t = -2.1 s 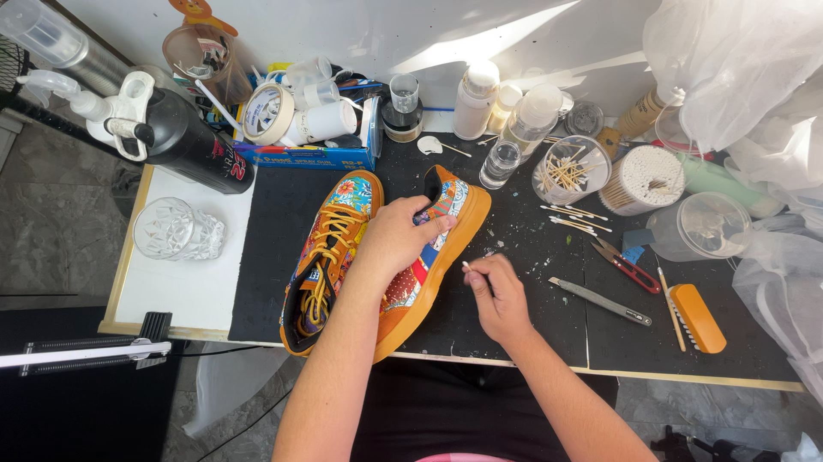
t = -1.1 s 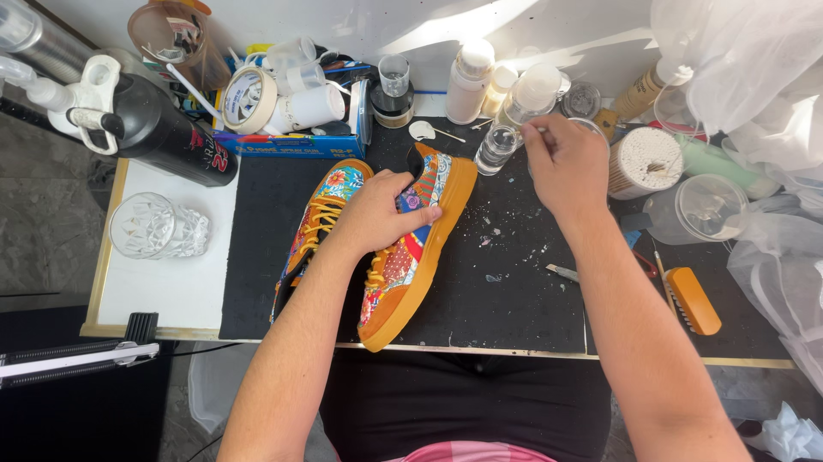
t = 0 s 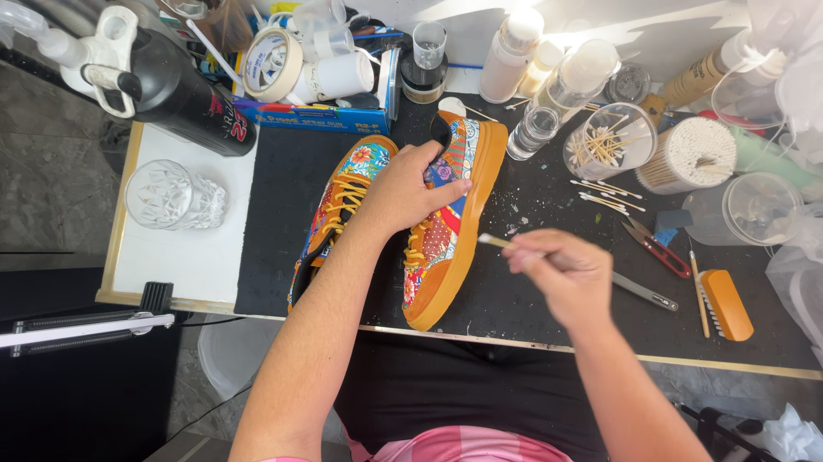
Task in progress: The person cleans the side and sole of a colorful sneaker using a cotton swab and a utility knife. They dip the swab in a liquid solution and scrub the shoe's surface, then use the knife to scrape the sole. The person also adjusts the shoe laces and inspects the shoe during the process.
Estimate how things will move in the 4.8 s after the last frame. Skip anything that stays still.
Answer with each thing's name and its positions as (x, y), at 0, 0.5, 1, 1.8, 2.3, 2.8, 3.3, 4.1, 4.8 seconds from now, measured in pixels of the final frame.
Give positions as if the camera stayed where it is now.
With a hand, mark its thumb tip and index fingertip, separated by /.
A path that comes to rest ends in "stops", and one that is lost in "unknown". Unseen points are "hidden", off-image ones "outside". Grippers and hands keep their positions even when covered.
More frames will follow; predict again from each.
wooden cotton swab: (503, 244) (482, 264) (481, 254) (469, 293) (478, 276) (491, 238) (485, 248) (568, 115) (553, 110)
left hand: (467, 187)/(442, 155) (470, 185)/(448, 119) (468, 188)/(454, 126) (469, 186)/(455, 125) (469, 187)/(456, 124) (469, 187)/(458, 124) (469, 187)/(456, 123) (472, 183)/(456, 123) (459, 194)/(463, 115)
right hand: (523, 254)/(517, 242) (491, 271)/(492, 270) (491, 261)/(490, 261) (476, 296)/(483, 303) (486, 282)/(488, 285) (498, 245)/(500, 249) (492, 251)/(494, 254) (566, 116)/(572, 115) (555, 115)/(556, 116)

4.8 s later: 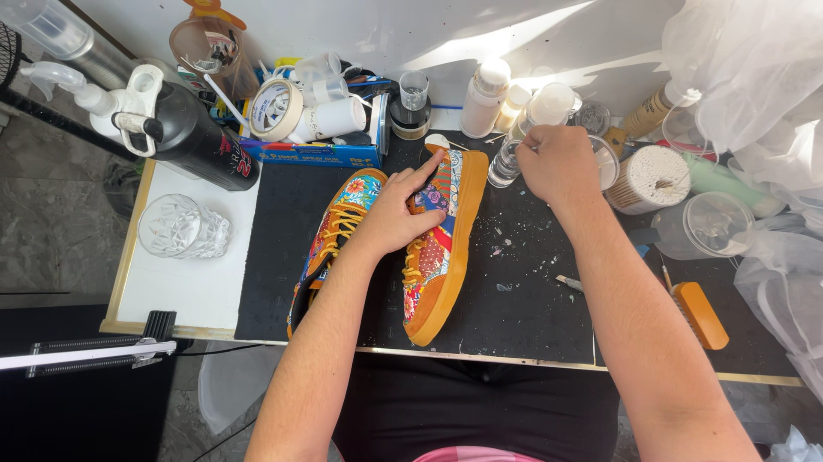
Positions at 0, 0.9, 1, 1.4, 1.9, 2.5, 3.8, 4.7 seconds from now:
colorful patchwork sneaker with orange sole: (441, 244) (445, 229) (445, 230) (445, 231) (443, 232) (443, 233) (447, 231) (454, 230)
wooden cotton swab: (522, 142) (477, 270) (474, 278) (469, 300) (464, 318) (474, 305) (475, 301) (534, 263)
gray and red utility knife: (572, 282) (572, 282) (572, 282) (572, 282) (572, 282) (572, 282) (572, 282) (600, 288)
left hand: (444, 218)/(443, 149) (445, 204)/(432, 151) (445, 204)/(432, 150) (446, 205)/(431, 152) (445, 209)/(432, 149) (446, 211)/(435, 151) (447, 210)/(434, 152) (448, 212)/(453, 174)
right hand: (523, 147)/(526, 148) (483, 279)/(481, 275) (482, 284)/(482, 283) (474, 303)/(480, 305) (471, 318)/(475, 323) (474, 315)/(478, 320) (478, 308)/(483, 316) (579, 299)/(590, 276)

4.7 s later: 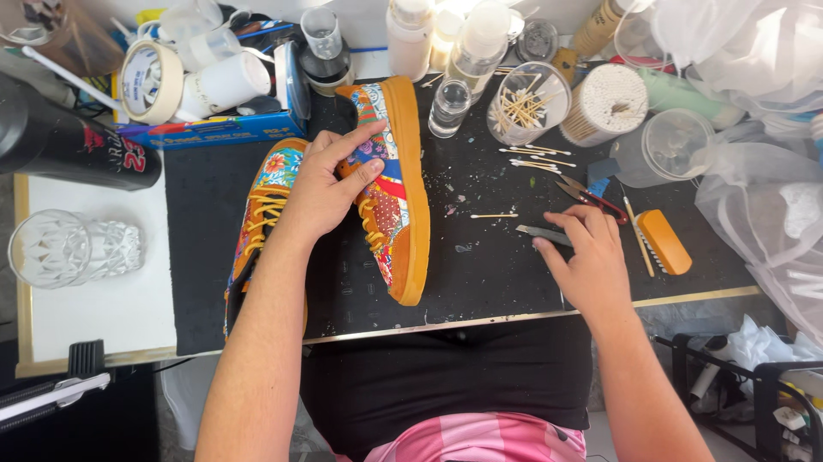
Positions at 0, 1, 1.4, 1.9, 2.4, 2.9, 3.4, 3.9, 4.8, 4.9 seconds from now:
gray and red utility knife: (556, 237) (478, 264) (477, 255) (476, 256) (477, 255) (477, 255) (472, 257) (472, 265) (474, 268) (474, 258)
left hand: (384, 170)/(382, 124) (412, 208)/(387, 126) stops
right hand: (539, 242)/(548, 216) (455, 263)/(462, 250) (454, 260)/(461, 246) (451, 260)/(458, 243) (453, 260)/(458, 243) (451, 259)/(459, 244) (450, 258)/(458, 250) (448, 259)/(458, 255) (448, 262)/(459, 258) (451, 256)/(461, 250)

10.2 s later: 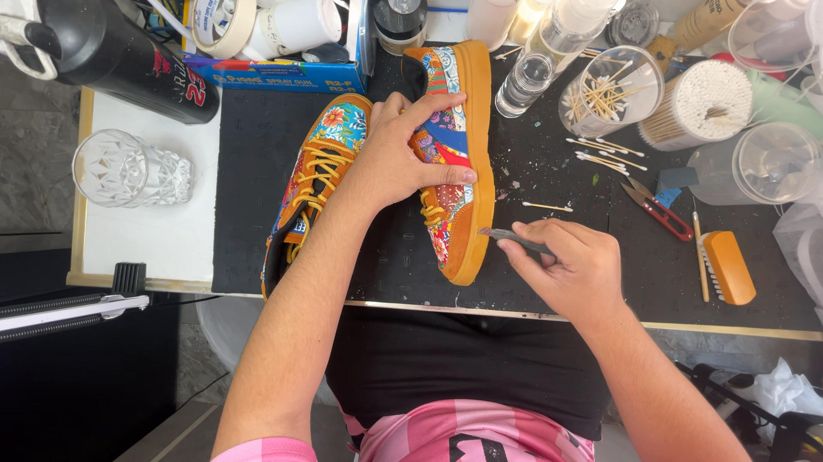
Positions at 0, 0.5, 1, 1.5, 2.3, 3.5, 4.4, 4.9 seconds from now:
colorful patchwork sneaker with orange sole: (457, 159) (455, 159) (457, 161) (446, 166) (444, 160) (439, 159) (446, 162) (446, 167)
gray and red utility knife: (531, 245) (540, 251) (571, 228) (569, 240) stops
wooden cotton swab: hidden hidden hidden (596, 164) (593, 168) (553, 60) (533, 58) (545, 54)
left hand: (472, 190)/(461, 101) (472, 190)/(459, 99) (469, 188)/(462, 100) (459, 193)/(459, 175) (476, 273)/(483, 170) (474, 244)/(464, 182) (461, 185)/(477, 178) (450, 204)/(479, 179)
right hand: (505, 246)/(520, 234) (514, 251)/(526, 239) (562, 220)/(570, 212) (606, 176)/(612, 169) (613, 170)/(611, 175) (568, 66)/(566, 63) (522, 61)/(543, 64) (542, 58)/(553, 57)

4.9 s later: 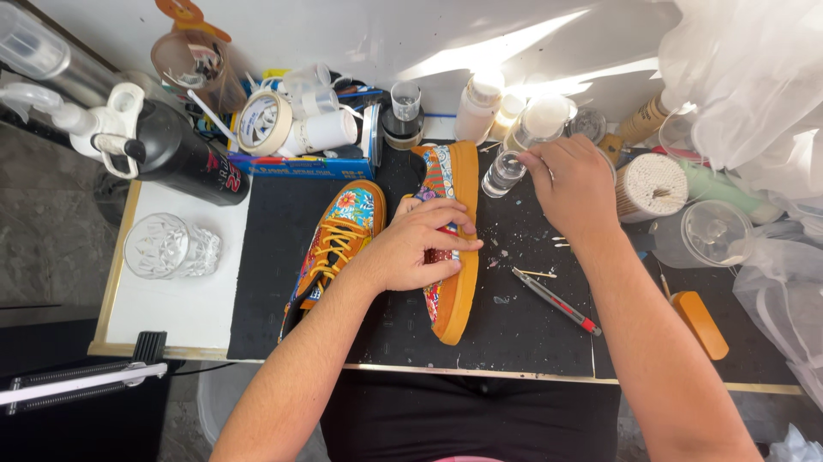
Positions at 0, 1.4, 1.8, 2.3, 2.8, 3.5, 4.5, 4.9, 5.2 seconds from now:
wooden cotton swab: (525, 154) (494, 302) (486, 323) (489, 330) (483, 340) (490, 322) (515, 316) (498, 308) (509, 302)
left hand: (455, 271)/(478, 250) (441, 268)/(482, 251) (442, 271)/(482, 250) (440, 270)/(481, 251) (440, 272)/(479, 252) (438, 273)/(479, 252) (439, 273)/(470, 228) (426, 250)/(427, 192) (418, 231)/(373, 173)
right hand: (522, 157)/(531, 156) (486, 309)/(490, 309) (481, 323)/(489, 325) (483, 330)/(489, 330) (478, 340)/(485, 337) (481, 330)/(487, 329) (497, 329)/(503, 329) (446, 333)/(488, 312) (473, 332)/(502, 320)

